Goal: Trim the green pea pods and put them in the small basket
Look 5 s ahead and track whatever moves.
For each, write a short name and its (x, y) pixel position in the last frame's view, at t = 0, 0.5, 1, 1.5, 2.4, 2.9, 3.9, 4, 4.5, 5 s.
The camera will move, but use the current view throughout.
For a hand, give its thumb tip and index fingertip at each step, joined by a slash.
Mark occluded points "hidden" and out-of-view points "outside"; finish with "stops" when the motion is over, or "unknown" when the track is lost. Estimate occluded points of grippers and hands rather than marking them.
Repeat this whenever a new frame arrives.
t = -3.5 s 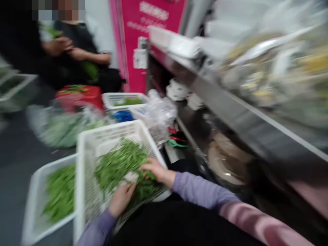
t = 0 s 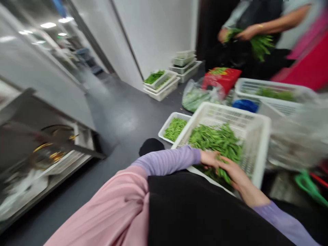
handful of green pea pods: (223, 172) (232, 165) (231, 168) (244, 158) (231, 163) (232, 167) (220, 173) (219, 174) (214, 144) hidden
left hand: (220, 171)/(221, 156) (218, 160)/(216, 161) (207, 152)/(212, 147) (226, 151)/(222, 157) (221, 147)/(219, 148) (217, 165)/(215, 167) (209, 173)/(205, 173) (207, 176)/(204, 173) (198, 160)/(196, 162) (192, 158)/(192, 161)
right hand: (216, 161)/(217, 159) (226, 152)/(228, 154) (221, 159)/(220, 159) (235, 151)/(234, 151) (221, 157)/(219, 156) (222, 163)/(224, 161) unknown

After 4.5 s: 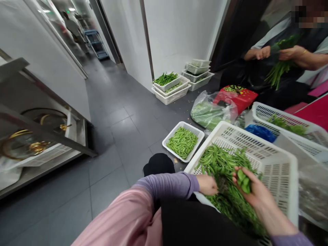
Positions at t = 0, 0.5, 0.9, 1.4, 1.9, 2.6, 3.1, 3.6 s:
left hand: (218, 194)/(215, 197) (207, 187)/(206, 190) (214, 167)/(215, 168) (240, 191)/(236, 193) (238, 192)/(240, 198) (243, 196)/(244, 192) unknown
right hand: (237, 169)/(237, 167) (191, 127)/(193, 126) (243, 193)/(240, 193) (239, 197)/(236, 193) (244, 200)/(236, 195) (276, 195)/(279, 195) unknown

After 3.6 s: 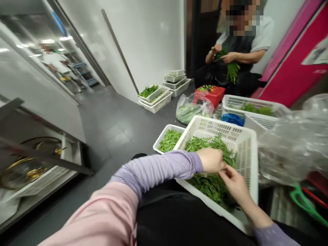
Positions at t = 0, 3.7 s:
left hand: (226, 171)/(221, 167) (197, 181)/(197, 179)

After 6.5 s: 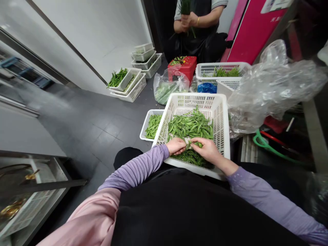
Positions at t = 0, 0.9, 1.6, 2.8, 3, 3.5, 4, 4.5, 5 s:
handful of green pea pods: (198, 144) (197, 145) (215, 135) (210, 135) (207, 135) (201, 139) (222, 132) (197, 140) (201, 141)
left hand: (185, 146)/(183, 150) (192, 145)/(190, 145) (186, 142)/(187, 143) (185, 151)/(186, 151) (189, 148)/(192, 145) (192, 141)/(191, 145) (183, 142)/(184, 142) (190, 137)/(190, 137) (191, 144)/(191, 145)
right hand: (193, 144)/(190, 141) (191, 145)/(192, 147) (207, 126)/(208, 128) (198, 135)/(201, 134) (198, 134)/(201, 133) (192, 143)/(195, 144) (219, 123)/(217, 122) (193, 140)/(193, 138) (194, 140)/(195, 140)

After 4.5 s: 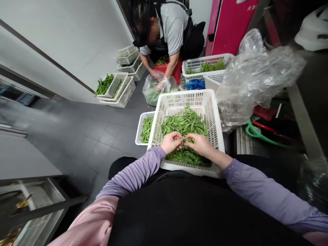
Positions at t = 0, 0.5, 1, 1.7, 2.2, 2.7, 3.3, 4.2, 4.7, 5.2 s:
handful of green pea pods: (191, 141) (194, 143) (199, 135) (196, 141) (223, 125) (198, 133) (196, 135) (193, 142) (194, 149) (196, 138)
left hand: (183, 139)/(183, 139) (185, 146)/(185, 148) (185, 148)/(185, 152) (185, 140)/(186, 147) (178, 156)/(179, 153) (174, 140)/(173, 141) (179, 143)/(179, 140) (187, 150)/(187, 154) (178, 148)/(182, 140) (183, 147)/(185, 151)
right hand: (186, 142)/(186, 140) (187, 143)/(187, 142) (189, 137)/(191, 133) (187, 144)/(190, 143) (219, 117)/(219, 119) (190, 134)/(194, 133) (187, 136)/(190, 136) (186, 141)/(188, 142) (186, 149)/(185, 151) (190, 136)/(191, 138)

